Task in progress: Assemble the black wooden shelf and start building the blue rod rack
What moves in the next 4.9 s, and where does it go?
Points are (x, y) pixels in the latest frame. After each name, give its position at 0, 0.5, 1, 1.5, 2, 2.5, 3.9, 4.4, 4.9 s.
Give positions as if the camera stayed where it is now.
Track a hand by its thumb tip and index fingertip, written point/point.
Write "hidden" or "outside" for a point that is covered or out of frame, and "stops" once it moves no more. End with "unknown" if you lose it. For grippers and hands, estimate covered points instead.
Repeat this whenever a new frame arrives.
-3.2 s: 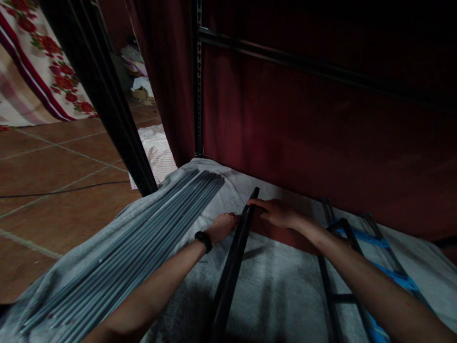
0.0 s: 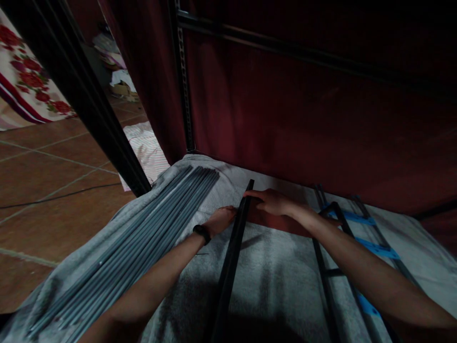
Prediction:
black metal side frame: (232, 259) (229, 259) (230, 257) (229, 258) (229, 267) (228, 265) (235, 247) stops
small hex key: hidden hidden (238, 209) (237, 209) (213, 226) (205, 246) hidden hidden hidden
left hand: (233, 217)/(238, 218) (236, 217)/(238, 218) (234, 215)/(237, 219) (234, 216)/(237, 220) (212, 233)/(213, 239) (207, 245)/(206, 250) (239, 196)/(245, 201) stops

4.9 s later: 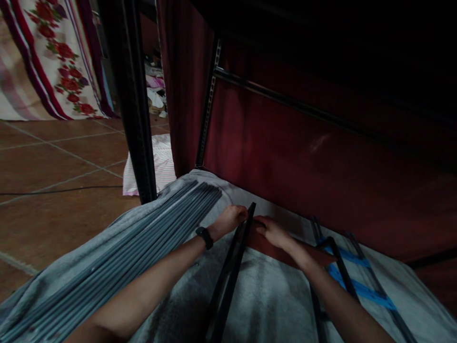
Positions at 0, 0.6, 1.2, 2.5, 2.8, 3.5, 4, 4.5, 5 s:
right hand: (257, 230)/(249, 223) (257, 230)/(247, 213) (258, 229)/(247, 213) (258, 230)/(247, 212) (258, 229)/(250, 212) (257, 228)/(248, 221) stops

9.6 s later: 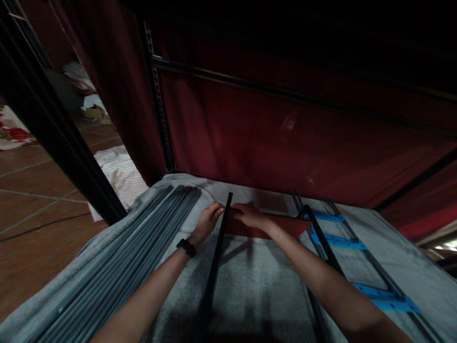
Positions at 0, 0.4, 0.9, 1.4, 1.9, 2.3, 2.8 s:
black metal side frame: (215, 264) (215, 264) (214, 263) (214, 263) (215, 262) (214, 266) (210, 280)
left hand: (224, 209)/(223, 215) (226, 208)/(222, 216) (225, 209)/(222, 214) (225, 210)/(222, 213) (226, 209)/(222, 216) (218, 215)/(219, 217) (219, 239)/(220, 239)
right hand: (235, 216)/(228, 211) (235, 216)/(228, 210) (235, 216)/(228, 211) (235, 216)/(229, 212) (235, 216)/(228, 212) (236, 217)/(228, 211) (287, 228)/(280, 211)

